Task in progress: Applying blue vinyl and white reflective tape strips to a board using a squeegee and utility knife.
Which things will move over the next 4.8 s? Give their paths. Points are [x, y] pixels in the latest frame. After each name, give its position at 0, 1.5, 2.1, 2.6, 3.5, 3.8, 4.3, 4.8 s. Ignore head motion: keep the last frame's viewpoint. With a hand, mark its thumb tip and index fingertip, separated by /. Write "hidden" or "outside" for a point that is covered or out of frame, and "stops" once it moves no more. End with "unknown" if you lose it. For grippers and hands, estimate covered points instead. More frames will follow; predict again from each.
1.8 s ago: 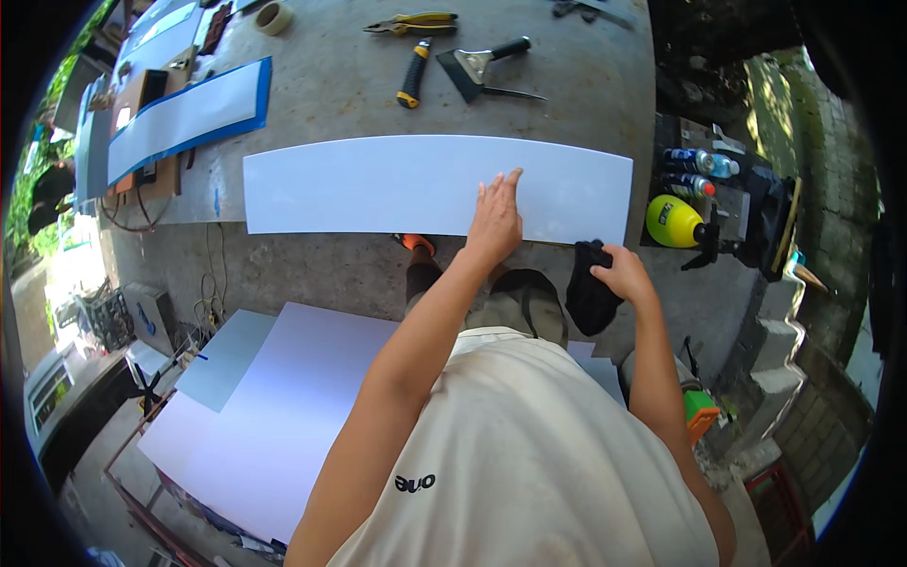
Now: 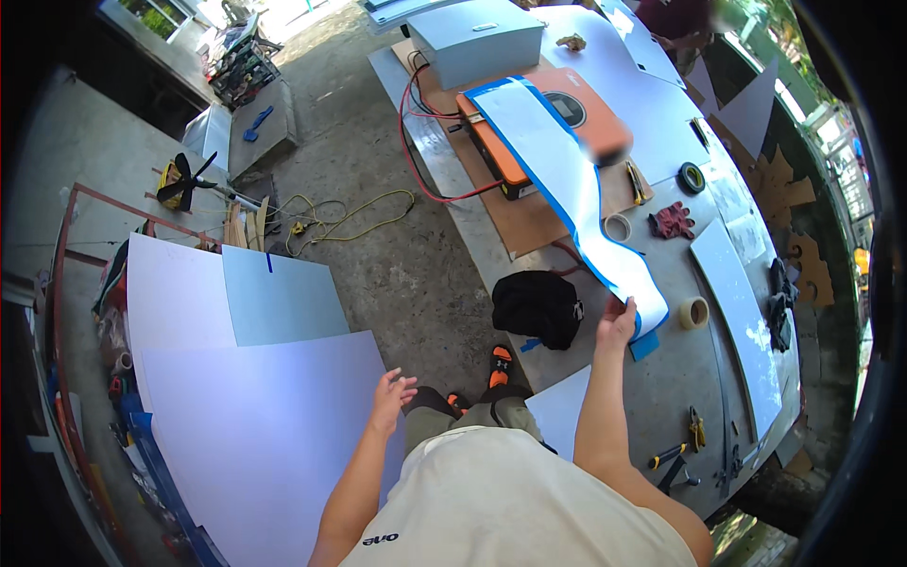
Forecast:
white backing sheet with blue vinyl border: [570, 191] [293, 272] [261, 260] [315, 258] [310, 211] [286, 224] [256, 177] [271, 159]
left hand: [407, 375]/[405, 367] [307, 241]/[332, 224] [282, 242]/[299, 232] [301, 209]/[301, 214] [293, 253]/[300, 226] [272, 224]/[284, 207] [221, 179]/[236, 171] [225, 183]/[235, 178]
right hand: [637, 297]/[633, 291] [314, 280]/[279, 243] [268, 332]/[301, 260] [353, 247]/[361, 250] [327, 218]/[339, 195] [315, 230]/[323, 202] [362, 244]/[371, 235] [385, 181]/[392, 186]

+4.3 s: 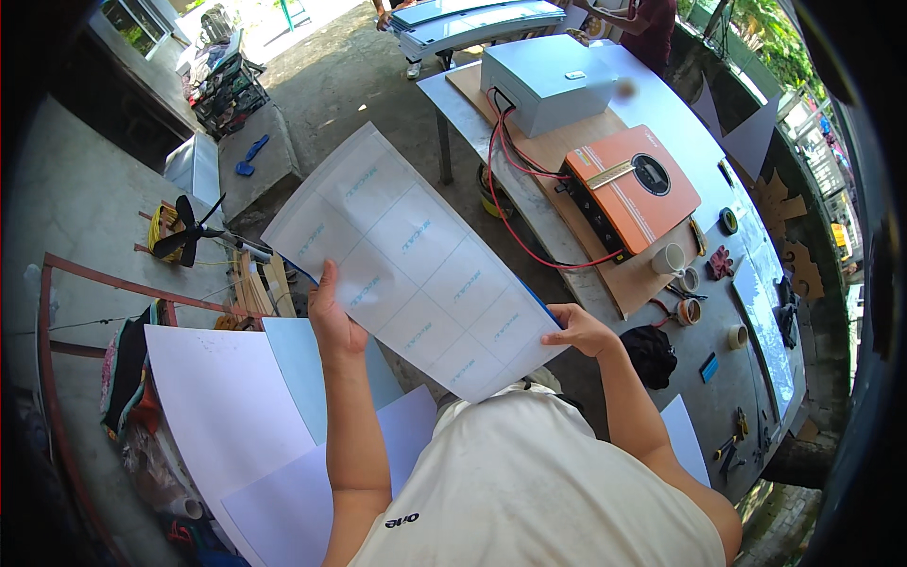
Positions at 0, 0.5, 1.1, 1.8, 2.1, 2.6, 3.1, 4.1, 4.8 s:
white backing sheet with blue vinyl border: [411, 266] [406, 242] [401, 212] [346, 176] [362, 199] [412, 222] [437, 228] [522, 287] [580, 332]
left hand: [329, 261]/[337, 243] [319, 260]/[322, 248] [316, 240]/[320, 224] [275, 206]/[270, 191] [264, 219]/[273, 203] [332, 224]/[340, 201] [394, 224]/[400, 214] [507, 295]/[509, 252] [531, 382]/[565, 335]
right hand: [539, 340]/[527, 323] [531, 260]/[524, 261] [512, 217]/[506, 221] [475, 161]/[470, 175] [485, 155]/[485, 169] [532, 207]/[541, 224] [394, 266]/[413, 229] [480, 354]/[522, 306] [568, 338]/[591, 320]

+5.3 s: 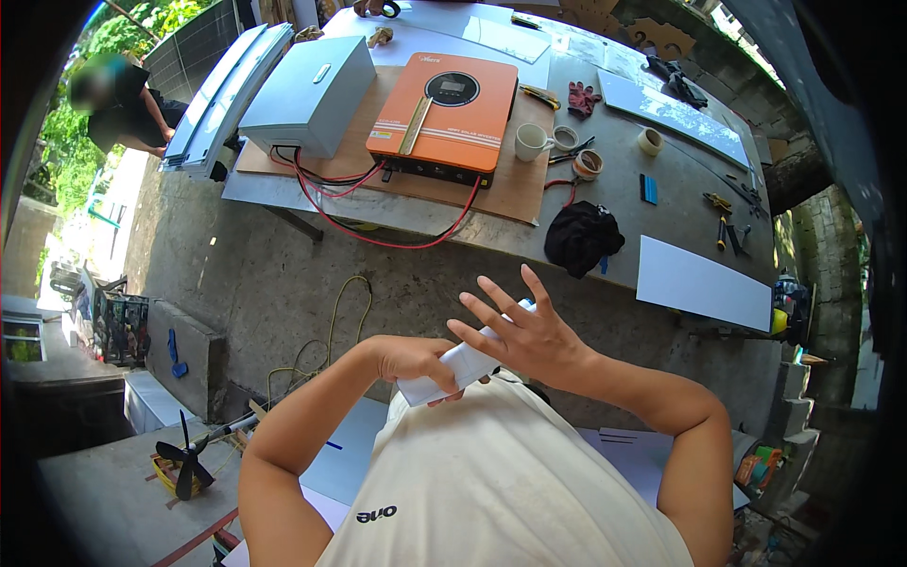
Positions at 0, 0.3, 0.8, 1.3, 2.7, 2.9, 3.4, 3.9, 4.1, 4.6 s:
white backing sheet with blue vinyl border: [465, 361] [467, 333] [424, 280] [340, 288] [380, 203] [378, 211] hidden hidden hidden hidden
left hand: [455, 398]/[479, 385] [436, 350]/[437, 330] [429, 274]/[425, 264] [346, 306]/[324, 287] [424, 424]/[428, 423] [426, 435]/[429, 435] [427, 415]/[430, 415] [501, 379]/[507, 378] [493, 387]/[497, 386] [580, 430]/[580, 428]
right hand: [490, 340]/[465, 323] [485, 342]/[488, 329] [406, 296]/[420, 304] [349, 300]/[347, 278] [373, 199]/[378, 196] [370, 205]/[387, 199] [359, 307]/[355, 297] [367, 296]/[369, 295] [352, 325]/[353, 323] [414, 454]/[412, 452]

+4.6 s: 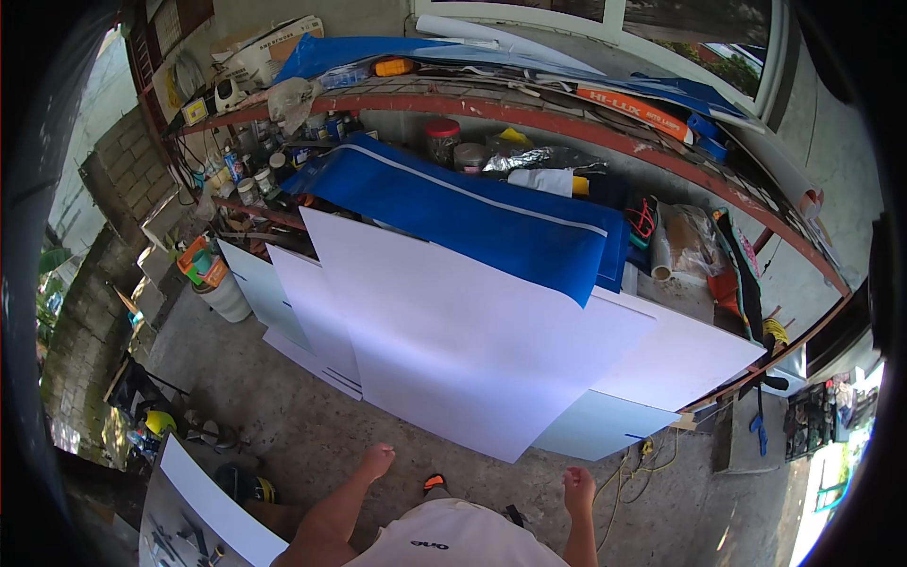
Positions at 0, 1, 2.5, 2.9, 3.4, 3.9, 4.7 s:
long glossy blue vinyl sheet: [461, 54] [417, 49] [497, 413] outside [159, 543] outside outside
left hand: [394, 457]/[391, 454] [366, 277]/[374, 271] [407, 341]/[470, 370] [343, 478]/[377, 533] [210, 539]/outside outside outside
right hand: [569, 473]/[569, 471] [559, 76]/[557, 68] [393, 504]/[405, 502] [344, 486]/[361, 456] [227, 501]/[255, 507] [170, 502]/[172, 509] [156, 503]/[155, 505]

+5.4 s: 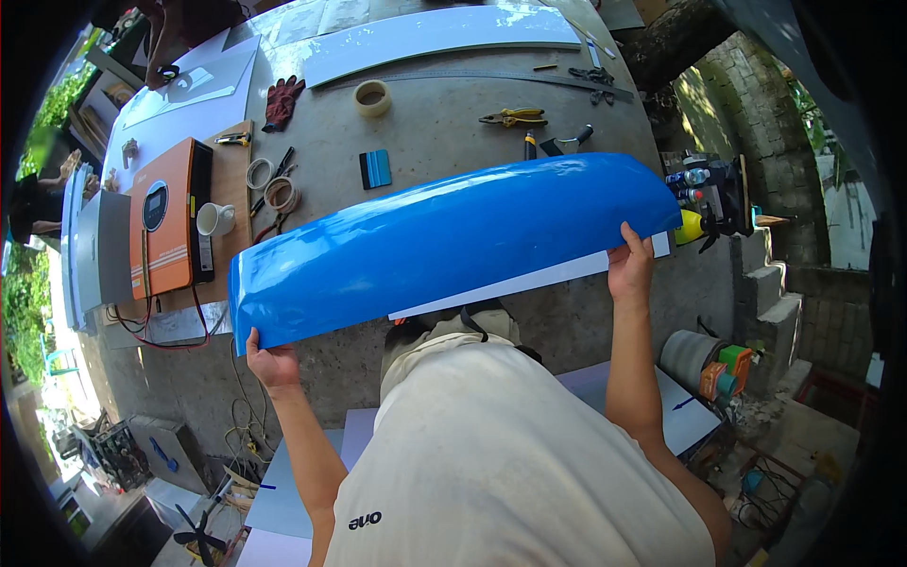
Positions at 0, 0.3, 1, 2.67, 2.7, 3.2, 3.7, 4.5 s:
long glossy blue vinyl sheet: [453, 244] [444, 291] [431, 291] [502, 262] [506, 256] [502, 247] stops
thin roll of white tape: [259, 173] [259, 173] [259, 173] [259, 173] [259, 173] [259, 173] [266, 174] [524, 336]
left hand: [251, 330]/[257, 312] [263, 341]/[269, 326] [262, 345]/[267, 331] [406, 300]/[404, 301] [408, 302]/[407, 305] [261, 212]/[259, 206] [276, 192]/[273, 180] [508, 344]/[506, 310]
right hand: [627, 226]/[634, 208] [621, 285]/[627, 271] [626, 294]/[635, 277] [641, 266]/[637, 267] [637, 268]/[634, 270] [578, 304]/[580, 294] [549, 339]/[551, 329] [524, 336]/[528, 309]

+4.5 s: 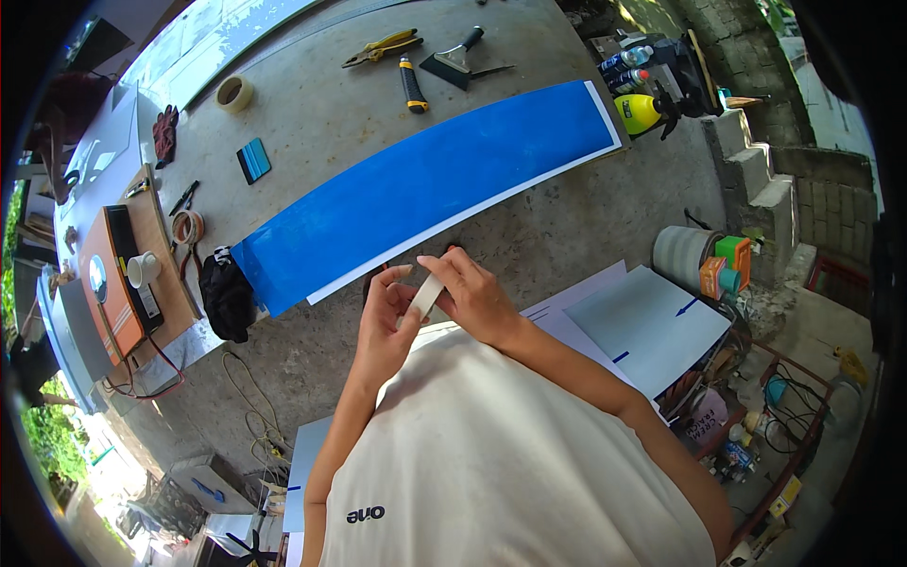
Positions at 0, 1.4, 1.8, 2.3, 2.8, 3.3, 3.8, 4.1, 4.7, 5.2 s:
thin roll of white tape: [425, 295] [475, 315] [438, 297] [410, 280] [444, 252] [490, 225] [466, 212] [461, 188] [461, 168] [459, 169]
left hand: [414, 307]/[403, 268] [480, 338]/[466, 280] [445, 315]/[429, 252] [417, 296]/[407, 241] [460, 255]/[451, 213] [509, 227]/[492, 199] [481, 211]/[471, 191] [470, 187]/[461, 165] [474, 159]/[461, 136] [472, 160]/[455, 138]
right hand: [438, 290]/[428, 260] [493, 304]/[491, 296] [467, 288]/[466, 279] [450, 262]/[451, 257] [506, 218]/[506, 217] [567, 185]/[567, 184] [578, 160]/[579, 161] [571, 142]/[571, 144] [562, 124]/[565, 127] [561, 125]/[565, 127]

